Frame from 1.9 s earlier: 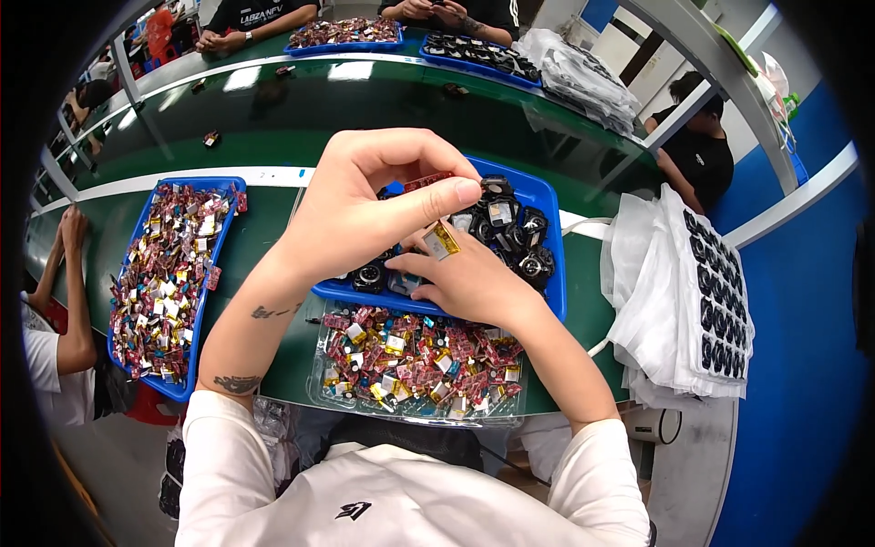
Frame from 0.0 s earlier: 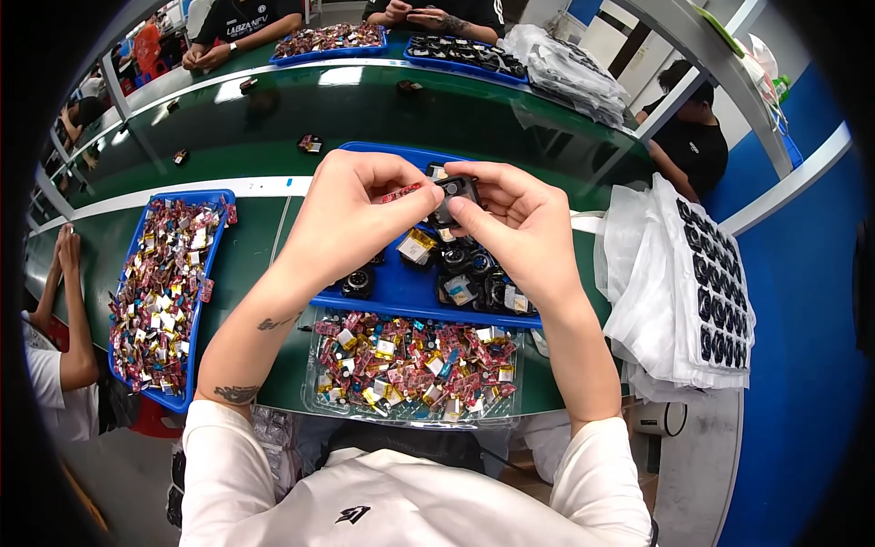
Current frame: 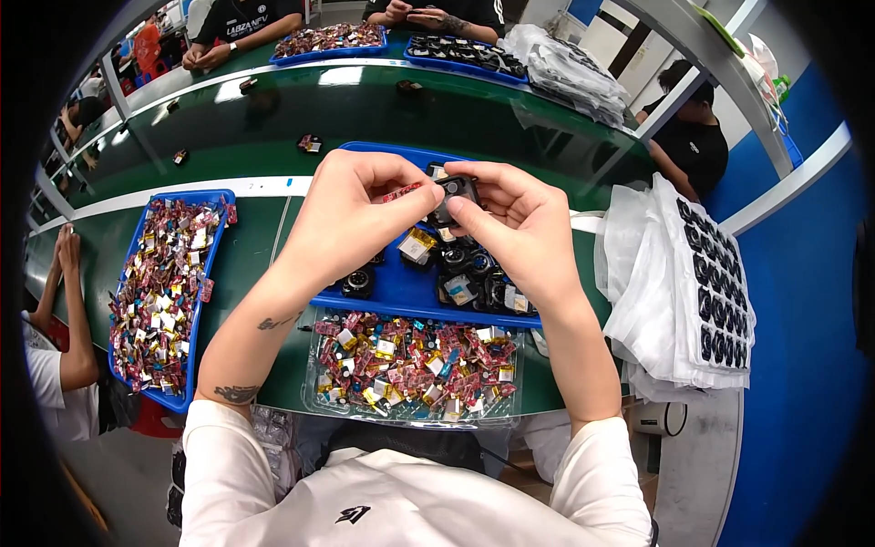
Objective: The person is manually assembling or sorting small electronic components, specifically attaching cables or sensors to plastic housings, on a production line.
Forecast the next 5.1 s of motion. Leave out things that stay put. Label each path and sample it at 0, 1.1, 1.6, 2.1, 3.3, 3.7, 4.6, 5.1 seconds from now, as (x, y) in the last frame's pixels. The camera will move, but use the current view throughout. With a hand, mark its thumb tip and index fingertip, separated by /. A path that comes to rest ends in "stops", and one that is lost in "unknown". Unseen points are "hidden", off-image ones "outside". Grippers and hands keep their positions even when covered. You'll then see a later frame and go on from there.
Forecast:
red circuit board with battery: (401, 193) (437, 198) (467, 206) (455, 190) hidden (404, 148) stops
black plastic housing: (454, 198) (465, 193) (488, 192) (473, 192) hidden hidden hidden hidden
left hand: (431, 195)/(425, 200) (443, 199)/(437, 199) (462, 221)/(459, 222) (450, 200)/(444, 202) (443, 144)/(439, 130) (412, 292)/(416, 285) (422, 342)/(418, 328) (413, 336)/(413, 327)
right hand: (454, 201)/(447, 169) (475, 182)/(471, 164) (483, 189)/(492, 170) (469, 188)/(487, 175) (458, 319)/(441, 278) (443, 346)/(444, 329) (441, 340)/(437, 319) (445, 332)/(445, 320)

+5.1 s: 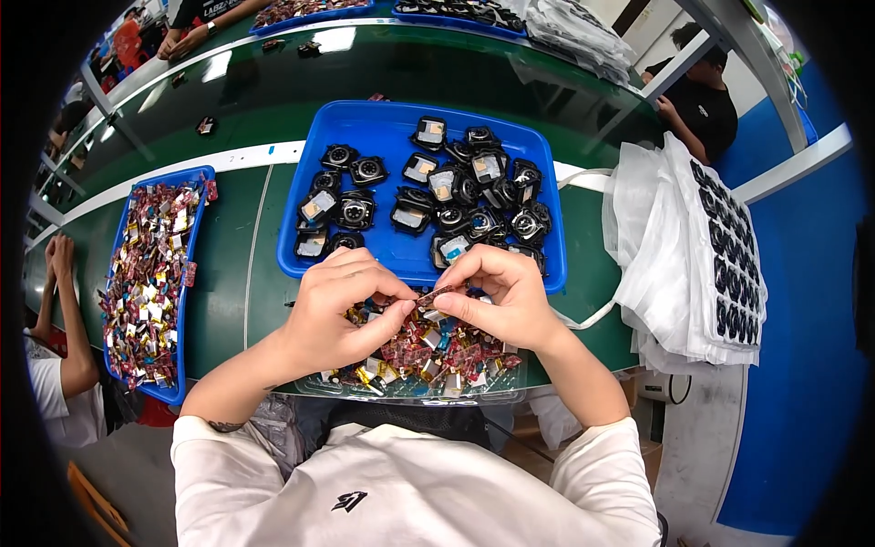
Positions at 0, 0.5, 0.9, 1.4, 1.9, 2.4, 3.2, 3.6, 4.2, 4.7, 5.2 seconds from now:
red circuit board with battery: (422, 298) (415, 284) (405, 288) (408, 300) (389, 291) (402, 306) (360, 263) (363, 260) (368, 272) (374, 273) (375, 273)
black plastic housing: hidden hidden hidden hidden hidden hidden (500, 258) (463, 244) (425, 248) (413, 266) (413, 269)
left hand: (406, 308)/(405, 298) (399, 295)/(395, 289) (400, 299)/(404, 282) (414, 304)/(414, 298) (410, 299)/(406, 296) (412, 322)/(414, 314) (380, 266)/(379, 271) (387, 267)/(385, 271) stops
right hand: (441, 302)/(441, 288) (446, 289)/(437, 275) (440, 286)/(437, 279) (433, 320)/(435, 317) (435, 311)/(434, 302) (436, 329)/(430, 323) (480, 256)/(495, 251) (468, 247)/(482, 236) (427, 252)/(422, 221) (413, 278)/(404, 245) (409, 276)/(399, 248)

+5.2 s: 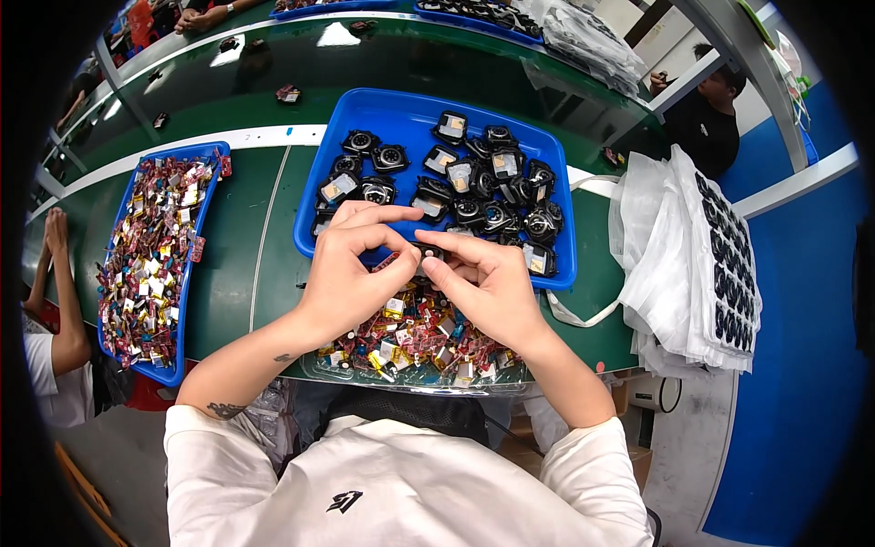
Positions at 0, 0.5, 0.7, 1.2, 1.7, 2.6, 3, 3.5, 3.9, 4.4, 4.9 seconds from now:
red circuit board with battery: (394, 258) (432, 250) (439, 258) (436, 258) (445, 80) (393, 85) stops
black plastic housing: (432, 257) (450, 250) (461, 251) (449, 258) (448, 94) (396, 88) stops
red circuit board with battery: hidden hidden hidden hidden hidden hidden hidden hidden (423, 288) (440, 284) (427, 290)
left hand: (410, 258)/(407, 255) (418, 262)/(418, 257) (428, 271)/(428, 269) (422, 263)/(415, 244) (438, 78)/(421, 84) (381, 144)/(373, 152) (382, 223)/(364, 227) (389, 290)/(382, 283) (395, 292)/(400, 281) (412, 304)/(417, 272) (415, 298)/(428, 243)
right hand: (429, 263)/(420, 236) (455, 247)/(452, 225) (454, 252)/(454, 233) (444, 264)/(444, 242) (490, 230)/(492, 216) (445, 255)/(449, 253) (453, 256)/(456, 249) (433, 330)/(433, 302) (444, 306)/(444, 297) (458, 272)/(452, 262) (444, 306)/(436, 272)

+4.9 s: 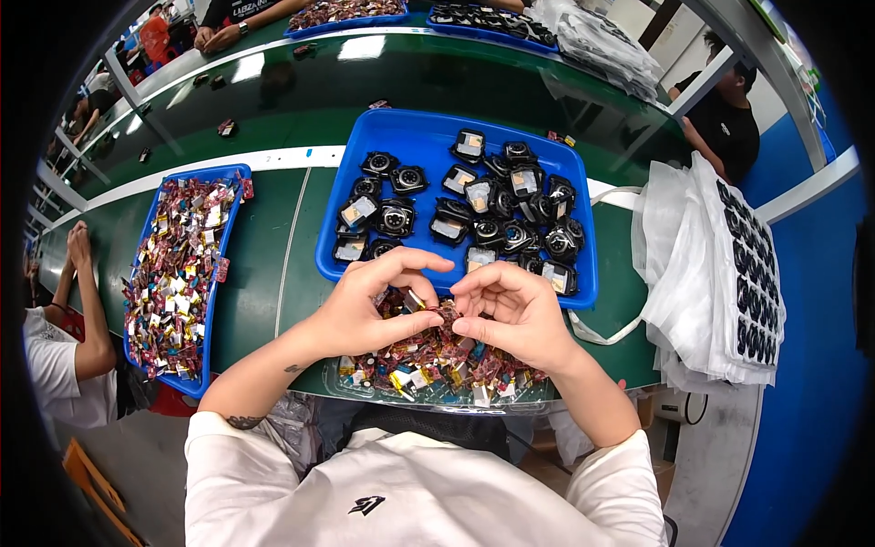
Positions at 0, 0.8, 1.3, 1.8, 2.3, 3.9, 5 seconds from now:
red circuit board with battery: (446, 312) (447, 302) (437, 291) (404, 271) (392, 255) (424, 303) (416, 308)
left hand: (434, 320)/(446, 266) (433, 312)/(450, 255) (429, 302)/(431, 289) (417, 281)/(402, 266) (405, 266)/(388, 257) (447, 312)/(451, 310) (442, 326)/(448, 324)
right hand: (461, 328)/(454, 295) (465, 306)/(461, 299) (448, 321)/(459, 296) (450, 318)/(456, 293) (441, 333)/(436, 321) (473, 311)/(476, 302) (464, 333)/(469, 328)

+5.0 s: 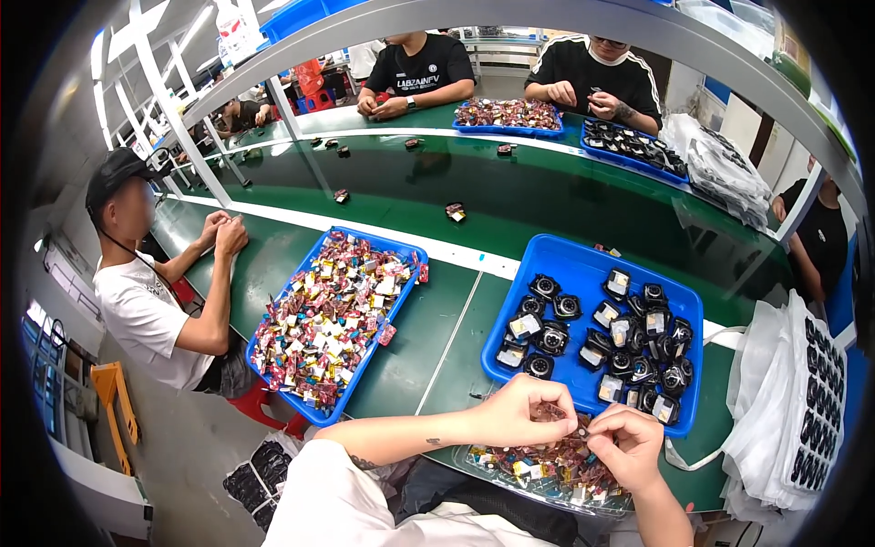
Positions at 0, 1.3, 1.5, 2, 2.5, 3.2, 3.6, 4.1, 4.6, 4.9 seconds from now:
red circuit board with battery: (552, 413) (555, 410) (556, 413) (554, 407) (551, 375) (553, 380) (552, 386) (614, 278) (650, 276) (648, 276)
black plastic housing: (618, 283) (618, 283) (618, 283) (618, 283) (618, 283) (615, 281) (594, 302) (650, 258) (674, 278) (670, 282)
left hand: (569, 431)/(573, 431) (573, 421)/(574, 420) (571, 426)/(576, 425) (567, 425)/(571, 425) (552, 372)/(553, 375) (559, 373)/(560, 378) (563, 374)/(563, 379) (624, 266)/(621, 264) (659, 271)/(658, 267) (655, 274)/(656, 270)
right hand: (585, 440)/(589, 437) (588, 434)/(591, 430) (588, 436)/(591, 434) (583, 439)/(589, 434) (590, 438)/(598, 439) (619, 277)/(628, 280) (595, 302)/(606, 301) (645, 259)/(653, 236) (669, 276)/(672, 244) (663, 280)/(664, 249)

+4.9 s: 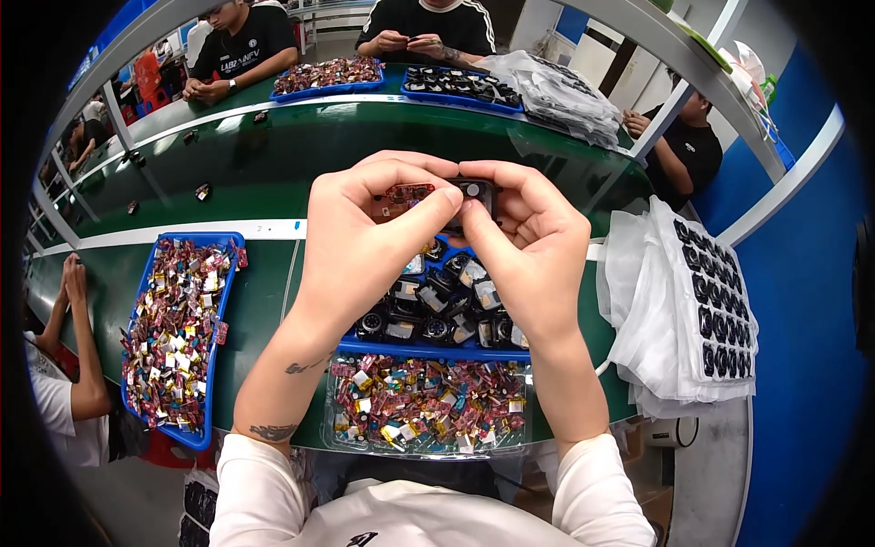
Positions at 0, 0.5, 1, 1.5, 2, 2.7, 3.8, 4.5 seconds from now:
red circuit board with battery: (412, 194) (402, 193) (409, 200) (442, 195) (481, 202) (471, 166) (441, 205) (441, 205)
black plastic housing: (472, 200) (466, 199) (467, 205) (483, 191) (501, 190) (482, 180) hidden (430, 198)
red circuit board with battery: hidden hidden hidden hidden hidden hidden (428, 386) (424, 333)
left hand: (453, 195)/(457, 191) (447, 190)/(449, 187) (452, 196)/(454, 190) (460, 195)/(467, 178) (462, 200)/(466, 198) (452, 168)/(448, 165) (425, 400)/(434, 383) (420, 354)/(408, 328)
right hand: (468, 200)/(463, 166) (460, 200)/(456, 167) (468, 198)/(461, 173) (492, 184)/(490, 160) (499, 185)/(503, 168) (500, 176)/(498, 134) (533, 179)/(505, 194) (453, 377)/(433, 326)

